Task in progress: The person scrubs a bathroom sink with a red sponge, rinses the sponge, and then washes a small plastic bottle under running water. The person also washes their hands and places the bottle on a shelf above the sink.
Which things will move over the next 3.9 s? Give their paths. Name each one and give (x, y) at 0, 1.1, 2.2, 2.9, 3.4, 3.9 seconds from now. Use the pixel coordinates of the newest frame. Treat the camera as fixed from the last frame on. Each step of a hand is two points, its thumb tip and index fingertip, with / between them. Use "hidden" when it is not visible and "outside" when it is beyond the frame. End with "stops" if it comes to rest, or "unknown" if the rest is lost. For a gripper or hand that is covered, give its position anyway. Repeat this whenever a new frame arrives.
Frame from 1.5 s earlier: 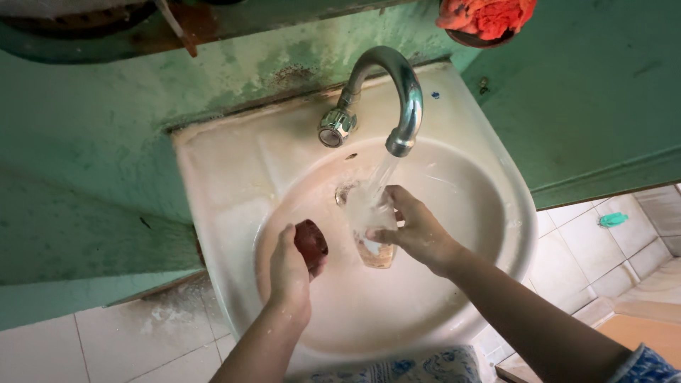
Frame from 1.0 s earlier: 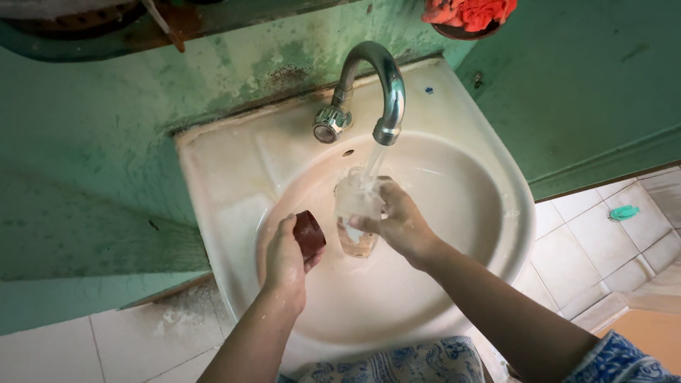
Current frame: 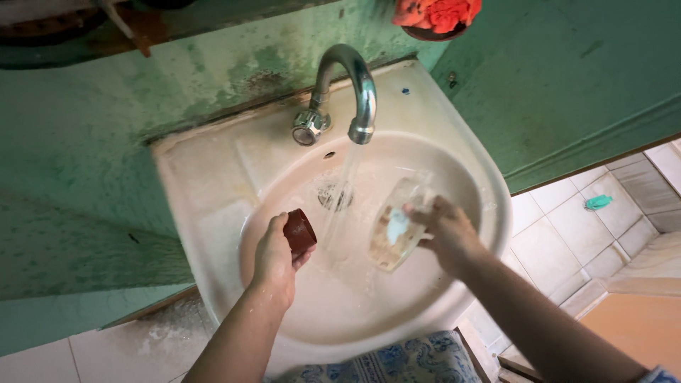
clear plastic bottle: (400, 223) (439, 267) (352, 278) (414, 265) (489, 195) (459, 211)
brown bottle cap: (299, 232) (307, 239) (262, 234) (283, 250) (301, 231) (309, 206)
left hand: (283, 216)/(299, 223) (292, 224)/(308, 231) (236, 224)/(257, 220) (259, 241)/(277, 236) (284, 215)/(299, 217) (300, 186)/(312, 195)
right hand: (409, 207)/(408, 202) (464, 248)/(456, 256) (370, 288)/(320, 267) (430, 275)/(380, 288) (501, 214)/(444, 212) (430, 225)/(403, 199)

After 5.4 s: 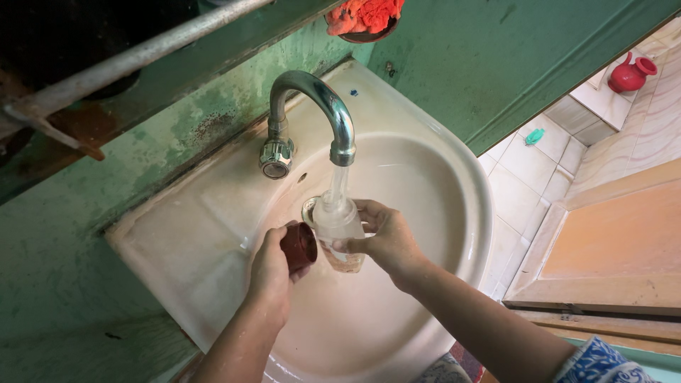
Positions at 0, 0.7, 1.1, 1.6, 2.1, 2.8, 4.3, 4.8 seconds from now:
clear plastic bottle: (340, 233) (403, 270) (398, 215) (453, 213) (413, 303) (412, 223) (336, 231) (336, 232)
brown bottle cap: (299, 246) (292, 245) (275, 239) (277, 237) (277, 237) (279, 236) (279, 242) (279, 241)
left hand: (279, 230)/(295, 227) (273, 231)/(288, 224) (256, 224)/(271, 217) (258, 222)/(274, 217) (259, 221)/(272, 219) (261, 220)/(275, 216) (260, 227)/(273, 227) (259, 227)/(273, 225)
right hand: (337, 247)/(343, 205) (374, 249)/(377, 255) (379, 211)/(382, 183) (453, 229)/(440, 203) (422, 323)/(385, 291) (412, 242)/(395, 199) (335, 253)/(336, 215) (336, 255)/(336, 216)

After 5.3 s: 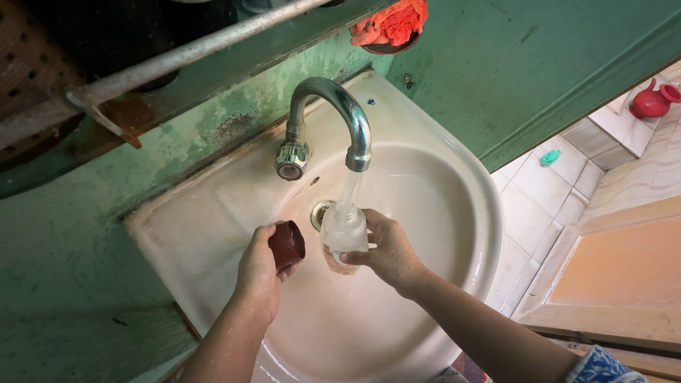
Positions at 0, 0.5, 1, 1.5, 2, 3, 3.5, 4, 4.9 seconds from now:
clear plastic bottle: (344, 238) (376, 226) (350, 152) (353, 166) (350, 150) (440, 146) (479, 183) (481, 264) (444, 269)
brown bottle cap: (286, 245) (286, 242) (303, 250) (328, 276) (330, 276) (336, 240) (342, 243) (365, 229) (306, 245)
left hand: (269, 228)/(282, 228) (269, 226)/(282, 224) (285, 225)/(307, 243) (313, 251)/(331, 271) (316, 252)/(334, 273) (324, 215)/(339, 226) (329, 217)/(348, 230) (360, 205)/(364, 221) (307, 258)/(307, 215)
right hand: (342, 259)/(345, 219) (371, 237)/(373, 204) (363, 165)/(364, 137) (357, 183)/(362, 150) (361, 163)/(358, 130) (441, 162)/(448, 129) (489, 196)/(491, 166) (489, 278)/(472, 245) (409, 299)/(385, 259)

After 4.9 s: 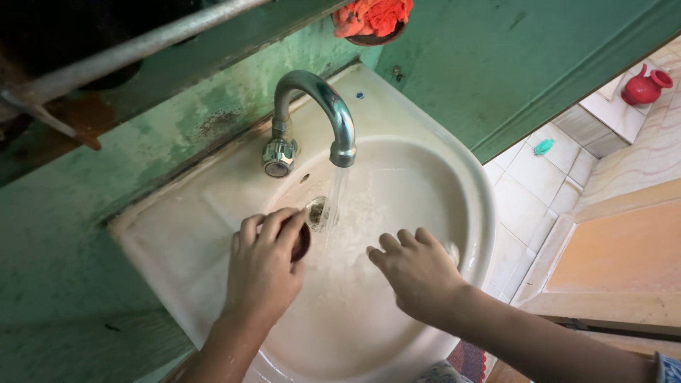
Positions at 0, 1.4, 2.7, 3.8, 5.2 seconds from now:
clear plastic bottle: (438, 261) (421, 257) (393, 262) (399, 310) hidden
brown bottle cap: (299, 240) (335, 246) (334, 219) (351, 236) hidden
left hand: (301, 254)/(300, 210) (362, 255)/(346, 192) (326, 227)/(335, 206) (363, 231)/(363, 202) (297, 203)/(310, 196)
right hand: (404, 291)/(380, 253) (436, 294)/(428, 242) (393, 303)/(406, 231) (421, 275)/(379, 266) unknown

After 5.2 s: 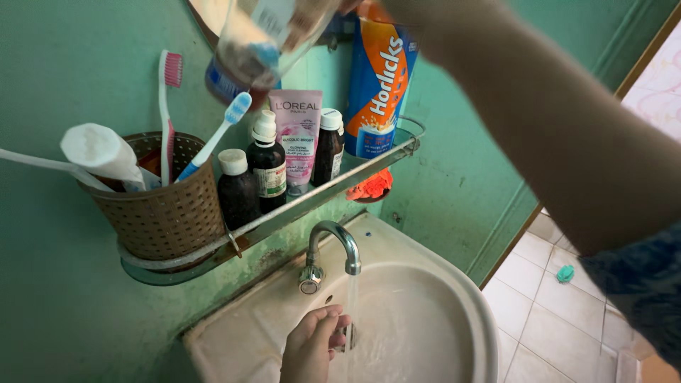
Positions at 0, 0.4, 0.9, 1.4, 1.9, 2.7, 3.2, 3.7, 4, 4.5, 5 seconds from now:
clear plastic bottle: (272, 30) (208, 74) (207, 110) (235, 115) hidden hidden hidden hidden hidden hidden hidden
left hand: (331, 315)/(340, 311) (327, 315)/(334, 313) (322, 313)/(328, 313) (332, 314)/(341, 314) (350, 309)/(365, 310) (346, 299)/(357, 298) (330, 303)/(331, 309) (325, 269)/(316, 276) (323, 295)/(320, 301) (337, 303)/(353, 302) (319, 270)/(311, 276)
right hand: outside (208, 50)/(182, 9) (215, 77)/(182, 65) (390, 115)/(389, 117) (373, 309)/(360, 310) (360, 299)/(351, 308) (357, 313)/(350, 319) (360, 312)/(355, 321) (361, 314)/(354, 321) (365, 307)/(353, 311) (368, 306)/(360, 313)

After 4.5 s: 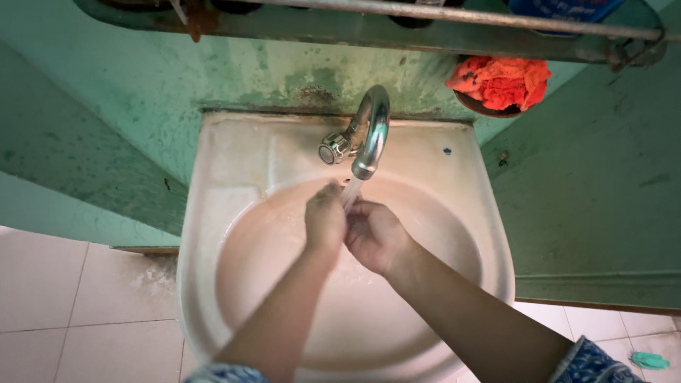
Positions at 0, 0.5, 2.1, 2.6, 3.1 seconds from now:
left hand: (327, 179)/(346, 192) (340, 136)/(330, 137) (313, 240)/(289, 202) (297, 277)/(285, 252) (301, 285)/(291, 261)
right hand: (349, 205)/(334, 199) (351, 206)/(337, 206) (505, 286)/(499, 282) (470, 329)/(472, 314) (572, 279)/(550, 244)

